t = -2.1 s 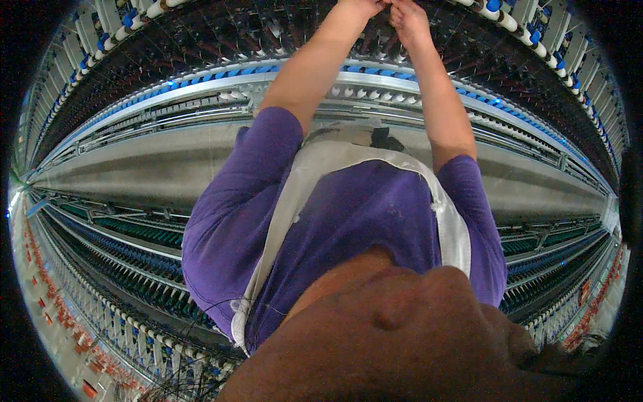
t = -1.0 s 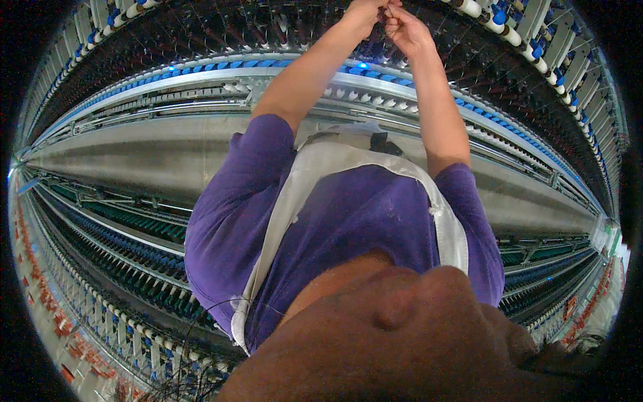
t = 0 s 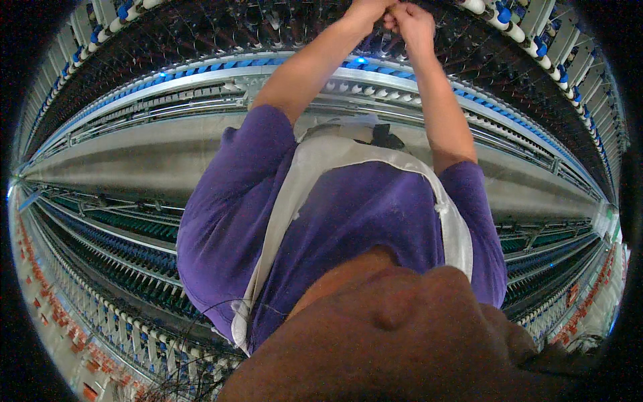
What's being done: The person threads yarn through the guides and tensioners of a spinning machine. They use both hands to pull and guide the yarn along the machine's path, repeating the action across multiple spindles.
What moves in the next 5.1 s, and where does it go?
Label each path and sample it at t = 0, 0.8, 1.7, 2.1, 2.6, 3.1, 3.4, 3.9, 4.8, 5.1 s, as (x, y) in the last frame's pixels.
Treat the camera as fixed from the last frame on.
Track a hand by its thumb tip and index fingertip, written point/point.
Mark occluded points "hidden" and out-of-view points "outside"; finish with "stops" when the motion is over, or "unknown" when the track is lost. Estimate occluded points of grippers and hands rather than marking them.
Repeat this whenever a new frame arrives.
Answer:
left hand: (393, 3)/(396, 10) (377, 29)/(384, 36) outside outside (386, 43)/(385, 44) (370, 120)/(368, 112) (368, 134)/(366, 127) (325, 140)/(331, 130) (332, 142)/(332, 132) (335, 147)/(336, 136)
right hand: (392, 11)/(388, 15) (379, 57)/(376, 55) outside (395, 14)/(389, 16) (403, 78)/(399, 78) (429, 181)/(428, 159) (439, 201)/(435, 175) (447, 210)/(444, 187) (438, 196)/(440, 172) (443, 194)/(442, 171)

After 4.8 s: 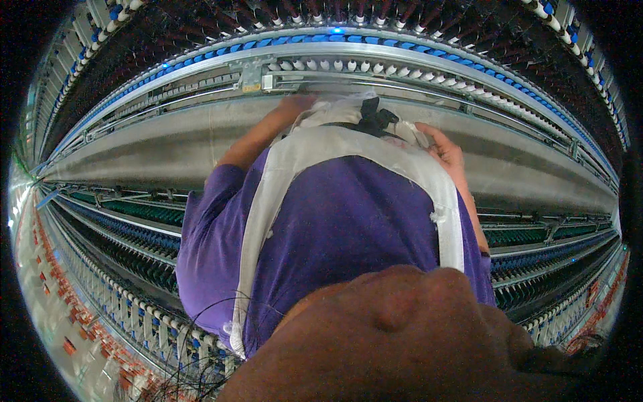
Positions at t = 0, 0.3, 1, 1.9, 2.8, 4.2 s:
full white yarn bobbin: hidden hidden hidden (398, 85) (477, 153) (477, 153)
left hand: (311, 111)/(313, 102) (314, 114)/(317, 104) (328, 112)/(332, 99) (376, 49)/(366, 34) (369, 58)/(372, 61) (347, 56)/(351, 55)
right hand: (419, 153)/(417, 123) (423, 149)/(417, 120) (442, 154)/(434, 121) (414, 110)/(417, 88) (375, 85)/(370, 68) (389, 69)/(395, 72)

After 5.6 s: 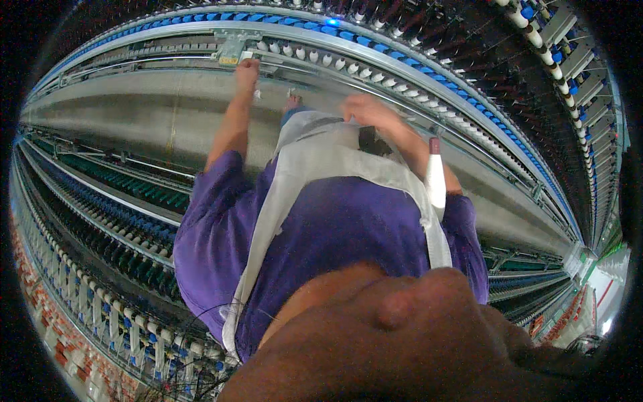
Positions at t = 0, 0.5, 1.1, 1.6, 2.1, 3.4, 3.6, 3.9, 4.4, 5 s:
maroon bobbin tube with white yarn band: hidden hidden hidden hidden hidden outside outside outside outside (302, 20)
left hand: (269, 62)/(265, 61) (364, 67)/(368, 55) (340, 41)/(342, 44) (345, 29)/(343, 27) (334, 31)/(331, 32) (353, 73)/(342, 80) (344, 94)/(346, 92) (342, 58)/(341, 45) outside (322, 39)/(332, 22)
right hand: (343, 104)/(344, 111) (363, 59)/(360, 65) (383, 64)/(383, 70) (405, 54)/(408, 61) (412, 57)/(415, 65) (398, 88)/(403, 81) (392, 78)/(395, 72) (378, 67)/(379, 61) (398, 55)/(399, 51) (314, 51)/(311, 43)

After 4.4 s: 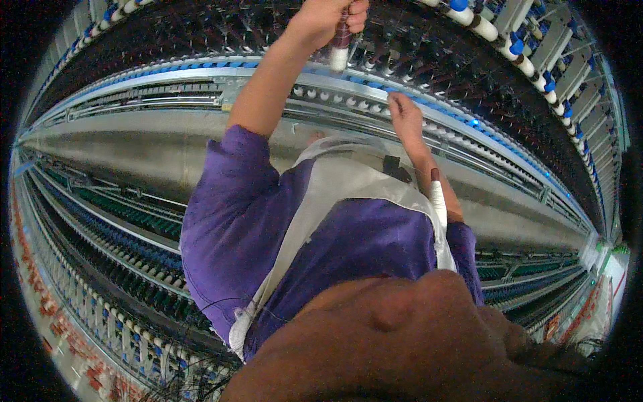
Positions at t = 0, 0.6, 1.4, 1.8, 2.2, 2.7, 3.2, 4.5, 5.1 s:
maroon bobbin tube with white yarn band: (342, 38) (288, 102) (329, 108) (333, 130) (335, 135) (361, 123) (312, 142) (293, 114) (371, 115)
left hand: outside/(361, 3) (310, 114)/(319, 87) (313, 121)/(314, 110) (331, 131)/(323, 125) (327, 136)/(320, 124) (354, 130)/(347, 122) (306, 149)/(299, 143) (299, 123)/(292, 119) (337, 115)/(332, 106)
right hand: (388, 104)/(390, 99) (306, 122)/(302, 112) (401, 94)/(400, 104) (468, 169)/(464, 171) (454, 189)/(455, 190) (386, 135)/(391, 109) (362, 52)/(368, 50) (361, 124)/(365, 124) (369, 93)/(369, 96)

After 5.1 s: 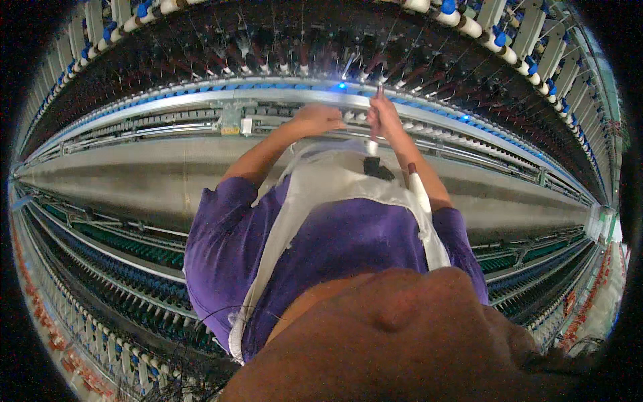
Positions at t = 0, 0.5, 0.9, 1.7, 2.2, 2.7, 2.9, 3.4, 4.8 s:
maroon bobbin tube with white yarn band: (376, 121) (400, 147) (399, 149) (399, 155) (418, 154) (423, 141) (423, 140) (418, 140) (423, 127)
left hand: (343, 125)/(337, 117) (357, 64)/(358, 50) (351, 45)/(353, 48) (340, 43)/(342, 40) (345, 47)/(341, 46) (351, 44)/(345, 44) (349, 43)/(349, 44) (358, 48)/(357, 45) (356, 76)/(349, 75)
right hand: (370, 101)/(371, 104) (394, 126)/(395, 129) (392, 130)/(394, 133) (393, 132)/(388, 134) (409, 130)/(404, 127) (412, 125)/(412, 128) (412, 127)/(413, 130) (407, 128)/(409, 130) (418, 103)/(418, 106)

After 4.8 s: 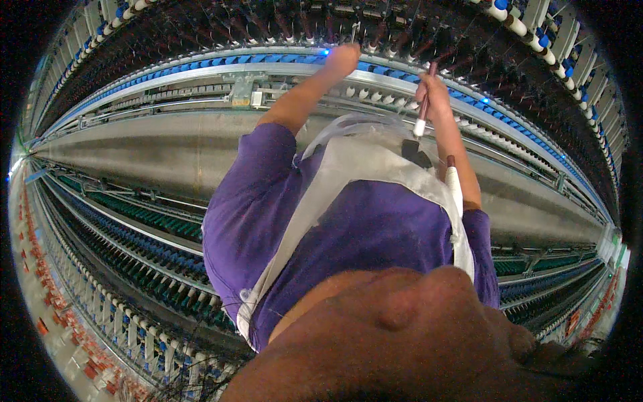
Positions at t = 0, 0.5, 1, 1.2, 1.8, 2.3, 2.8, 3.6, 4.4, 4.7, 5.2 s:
maroon bobbin tube with white yarn band: (426, 99) (418, 99) (390, 75) (373, 69) (329, 68) (299, 66) (328, 61) (316, 89) (346, 81) (380, 99) (394, 113)
left hand: (359, 49)/(353, 47) (359, 85)/(353, 84) (399, 72)/(402, 78) (383, 65)/(386, 75) (319, 48)/(321, 48) (284, 32)/(296, 38) (301, 27)/(313, 31) (329, 73)/(330, 75) (342, 64)/(348, 65) (398, 97)/(407, 93) (395, 130)/(395, 122)
right hand: (421, 74)/(421, 78) (413, 71)/(415, 76) (404, 48)/(395, 48) (376, 73)/(370, 71) (357, 101)/(358, 112) (420, 130)/(423, 129) (396, 124)/(385, 124) (381, 108)/(381, 110) (419, 106)/(424, 105) (399, 44)/(400, 39) outside

